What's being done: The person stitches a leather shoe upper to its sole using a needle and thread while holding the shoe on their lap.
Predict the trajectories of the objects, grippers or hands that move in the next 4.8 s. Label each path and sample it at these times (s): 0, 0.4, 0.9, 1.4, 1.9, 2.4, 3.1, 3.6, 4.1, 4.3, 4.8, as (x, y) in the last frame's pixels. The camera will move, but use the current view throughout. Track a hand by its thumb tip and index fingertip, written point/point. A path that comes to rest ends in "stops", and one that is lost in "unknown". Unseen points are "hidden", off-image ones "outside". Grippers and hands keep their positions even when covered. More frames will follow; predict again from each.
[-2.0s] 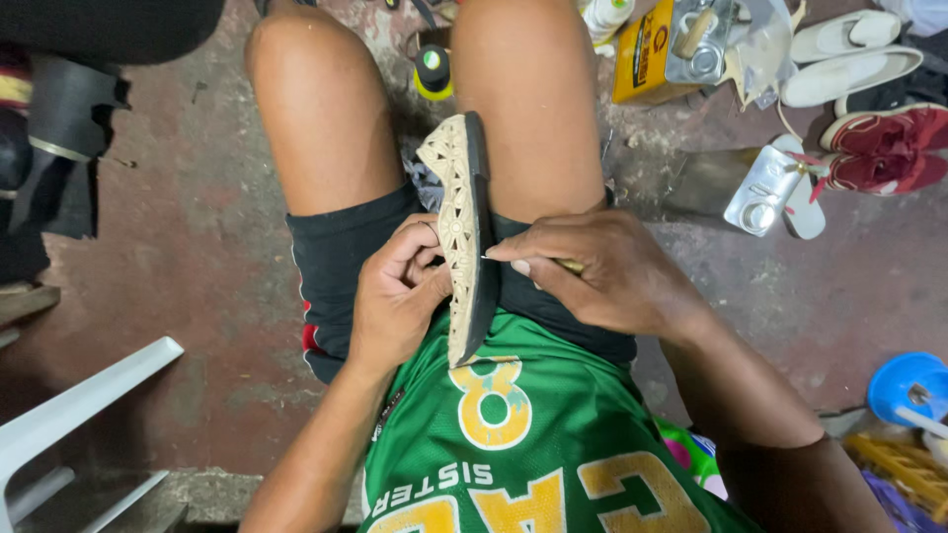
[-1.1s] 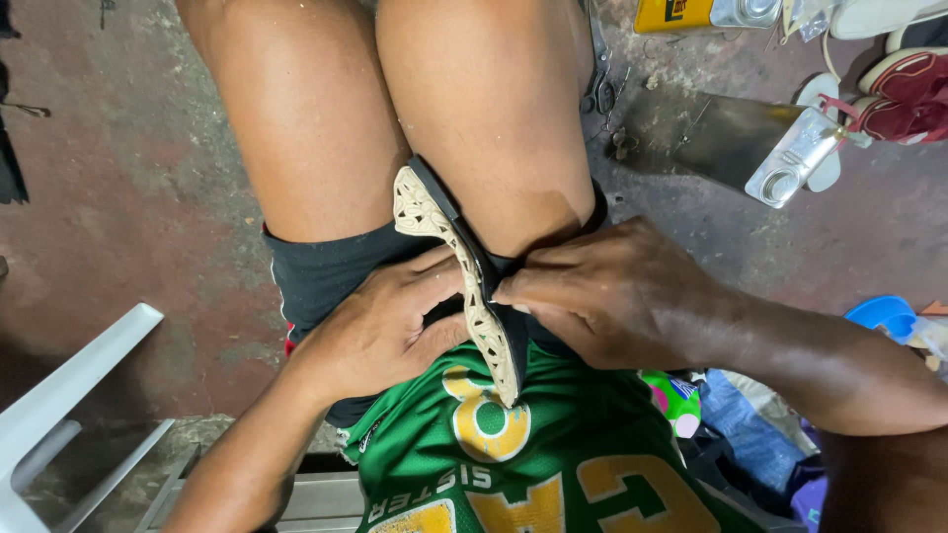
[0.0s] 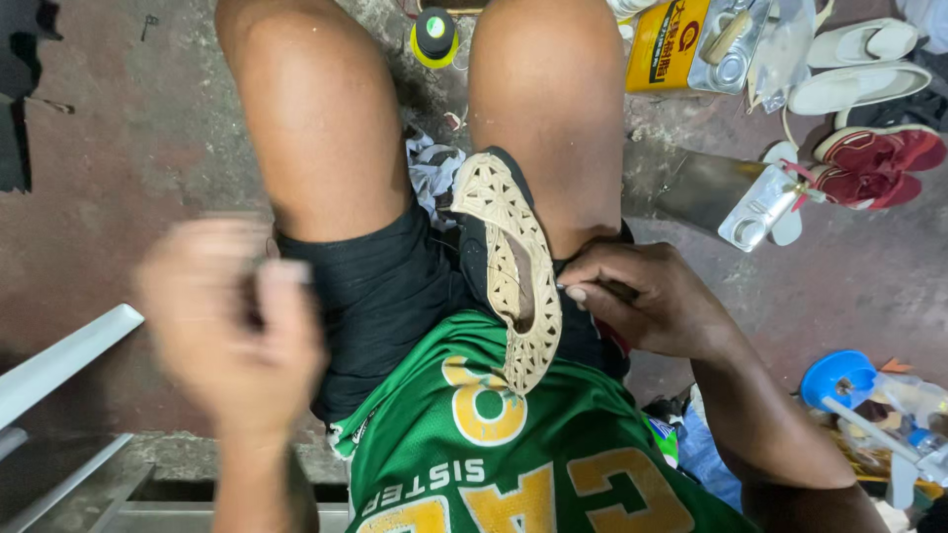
cream cut-out flat shoe with black sole: (514, 266) (516, 271) (480, 276) (480, 276) (486, 275) (480, 265) (480, 223) (485, 265) (483, 221) (499, 262) (472, 213)
stitching awl with wooden handle: (557, 289) (571, 287) (573, 298) (509, 296) (514, 287) (519, 280) (539, 295) (555, 307) (568, 300) (599, 293) (554, 303)
black stitching thread: hidden hidden hidden hidden hidden hidden hidden (469, 286) (499, 297) (514, 311) (491, 295)
left hand: (309, 270)/(295, 248) (473, 323)/(466, 317) (461, 282)/(477, 271) (474, 302)/(480, 293) (470, 305)/(471, 301) (515, 332)/(455, 226) (528, 281)/(522, 269) (441, 283)/(458, 238) (523, 332)/(526, 234) (520, 312)/(505, 226) (525, 335)/(527, 217)
right hand: (580, 295)/(572, 285) (584, 298)/(566, 287) (543, 297)/(515, 282) (538, 307)/(515, 288) (517, 297)/(537, 287) (538, 290)/(587, 280) (542, 331)/(576, 298) (534, 310)/(534, 297) (521, 323)/(524, 301) (538, 309)/(540, 298) (500, 315)/(505, 305)

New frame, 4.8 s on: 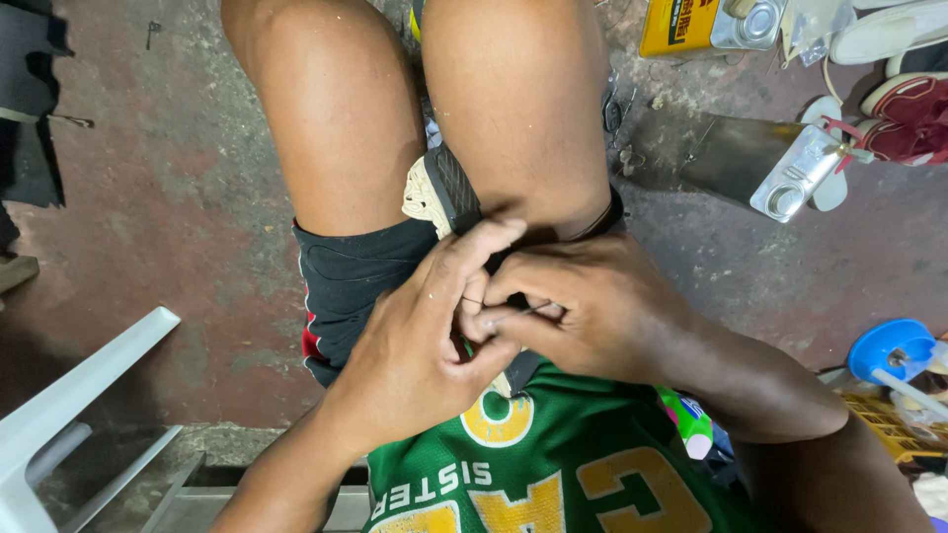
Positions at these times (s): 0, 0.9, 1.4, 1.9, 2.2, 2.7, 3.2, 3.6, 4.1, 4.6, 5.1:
cream cut-out flat shoe with black sole: (452, 215) (485, 278) (461, 271) (471, 268) (466, 265) (472, 267) (462, 265) (464, 269) (464, 269) (476, 271) (453, 258)
stitching awl with wooden handle: (545, 308) (547, 307) (548, 306) (533, 291) (535, 291) (552, 297) (508, 269) (524, 275) (562, 221) (558, 197) (639, 239)
black stitching thread: (477, 302) (525, 325) (525, 284) (513, 267) (507, 266) (520, 265) (517, 271) (504, 282) (578, 177) (589, 167) (598, 199)
left hand: (516, 341)/(510, 218) (526, 329)/(498, 195) (436, 295)/(428, 296) (279, 270)/(259, 328) (430, 303)/(427, 265) (465, 295)/(427, 312) (445, 280)/(428, 310) (444, 310)/(434, 284) (472, 302)/(435, 316) (454, 293)/(427, 309) (438, 301)/(455, 243)
right hand: (487, 322)/(492, 311) (566, 305)/(548, 254) (492, 353)/(495, 247) (483, 319)/(484, 245) (481, 320)/(482, 244) (510, 341)/(522, 212) (490, 344)/(489, 241) (521, 318)/(536, 298) (549, 242)/(560, 271) (532, 211)/(548, 238) (682, 181)/(646, 156)

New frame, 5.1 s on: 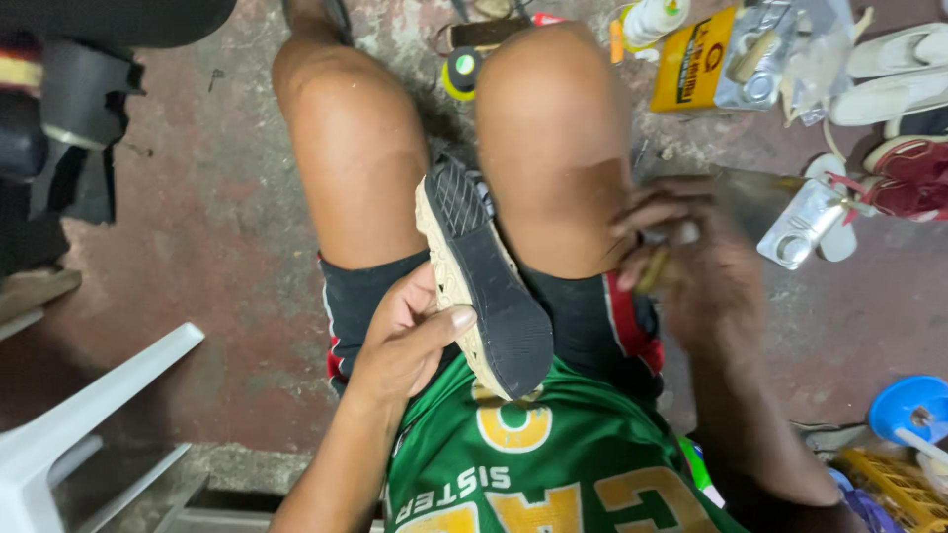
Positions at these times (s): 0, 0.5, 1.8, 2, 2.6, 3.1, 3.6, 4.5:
cream cut-out flat shoe with black sole: (481, 278) (459, 293) (472, 272) (491, 273) (500, 276) (506, 279) (508, 279) (516, 278)
stitching awl with wooden handle: (649, 269) (481, 339) (492, 308) (513, 300) (520, 306) hidden hidden (607, 297)
black stitching thread: (613, 231) (621, 262) (621, 262) (578, 241) (576, 243) (573, 251) (570, 245) (585, 246)
left hand: (466, 316)/(484, 266) (429, 342)/(469, 279) (474, 319)/(482, 289) (473, 314)/(492, 298) (505, 322)/(505, 301) (512, 318)/(504, 296) (474, 331)/(463, 324) (467, 331)/(464, 328)
right hand: (686, 220)/(655, 198) (531, 359)/(504, 337) (543, 339)/(506, 301) (558, 320)/(527, 294) (560, 313)/(533, 299) (557, 314)/(534, 299) (552, 309)/(547, 299) (571, 308)/(558, 292)

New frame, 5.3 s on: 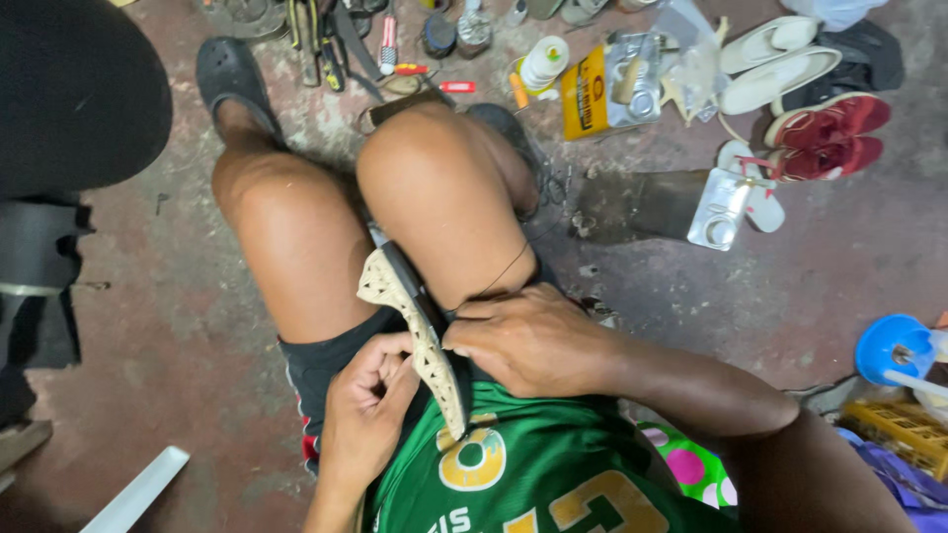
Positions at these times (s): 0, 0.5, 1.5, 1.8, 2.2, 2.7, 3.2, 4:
cream cut-out flat shoe with black sole: (424, 333) (423, 335) (389, 299) (399, 310) (406, 327) (395, 302) (417, 337) (403, 333)
stitching awl with wooden handle: hidden hidden hidden hidden (449, 358) (488, 355) (481, 355) (471, 355)
black stitching thread: (504, 272) (501, 272) (478, 280) (480, 277) (488, 274) (494, 290) (499, 290) (458, 355)
left hand: (418, 364)/(423, 350) (416, 364)/(418, 356) (468, 354)/(451, 329) (420, 350)/(416, 335) (383, 366)/(379, 329) (444, 385)/(431, 302) (449, 391)/(407, 297) (442, 376)/(385, 278)
right hand: (473, 359)/(453, 346) (458, 364)/(461, 346) (491, 343)/(530, 321) (455, 394)/(446, 354) (453, 364)/(452, 350) (457, 377)/(454, 367) (611, 213)/(618, 200) (481, 347)/(457, 304)

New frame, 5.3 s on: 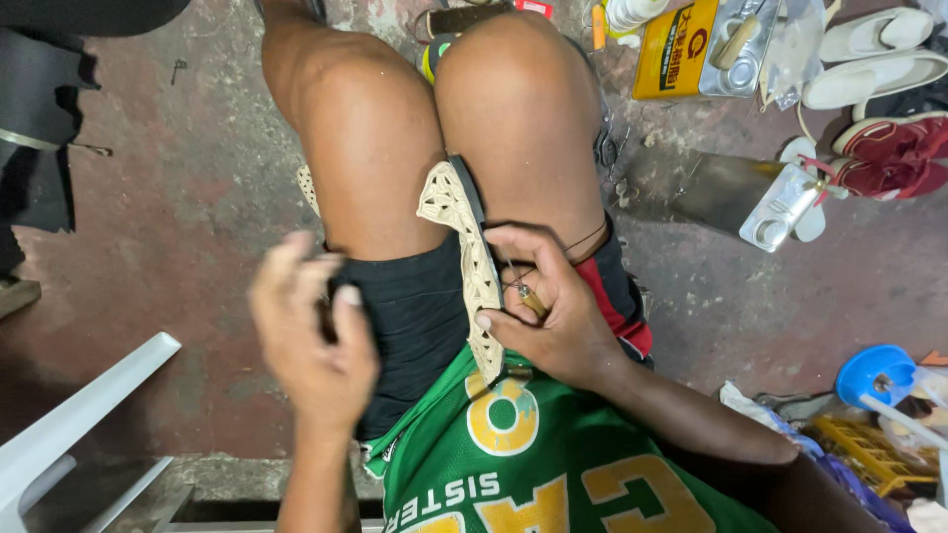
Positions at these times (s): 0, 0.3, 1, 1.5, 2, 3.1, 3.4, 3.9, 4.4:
cream cut-out flat shoe with black sole: (476, 266) (481, 272) (478, 280) (481, 273) (483, 277) (469, 303) (468, 308) (462, 297) (479, 280)
stitching awl with wooden handle: (529, 299) (553, 316) (538, 291) (527, 272) (568, 246) (620, 245) (480, 355) (470, 340) (515, 310)
black stitching thread: (518, 277) (533, 300) (601, 241) (519, 269) (611, 212) hidden hidden (611, 272) hidden
left hand: (340, 302)/(331, 278) (481, 310)/(465, 300) (436, 306)/(432, 330) (455, 308)/(450, 282) (488, 307)/(451, 326) (420, 334)/(436, 301) (415, 350)/(440, 301) (425, 341)/(427, 321) (468, 324)/(475, 293)
right hand: (484, 326)/(489, 247) (520, 360)/(547, 230) (498, 345)/(510, 279) (548, 293)/(557, 287) (545, 258)/(555, 279) (644, 287)/(624, 253) (538, 373)/(499, 352) (523, 361)/(484, 333) (557, 320)/(524, 301)

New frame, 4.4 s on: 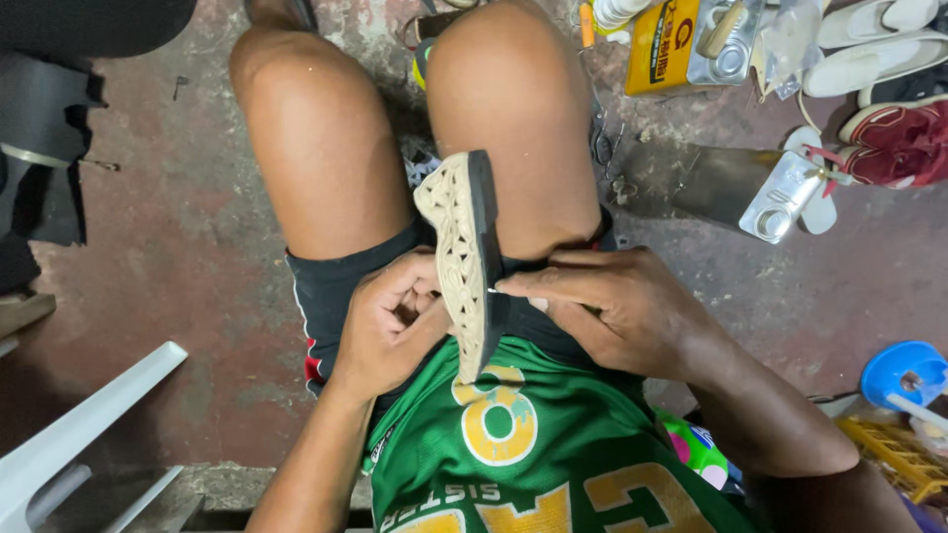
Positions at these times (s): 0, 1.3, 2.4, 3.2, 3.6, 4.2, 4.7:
cream cut-out flat shoe with black sole: (467, 264) (492, 270) (494, 269) (489, 270) (471, 265) (459, 253) (460, 249)
stitching awl with wooden handle: (499, 292) hidden hidden (521, 291) hidden hidden hidden
black stitching thread: hidden hidden hidden hidden hidden (522, 289) (494, 296)
left hand: (455, 309)/(462, 276) (489, 322)/(491, 294) (377, 310)/(392, 316) (468, 305)/(468, 297) (463, 296)/(469, 278) (515, 328)/(469, 273) (484, 308)/(473, 293)
right hand: (543, 302)/(509, 283) (540, 312)/(524, 293) (560, 301)/(534, 284) (552, 303)/(535, 282) (508, 305)/(553, 286) (558, 308)/(610, 281) (514, 362)/(521, 299)

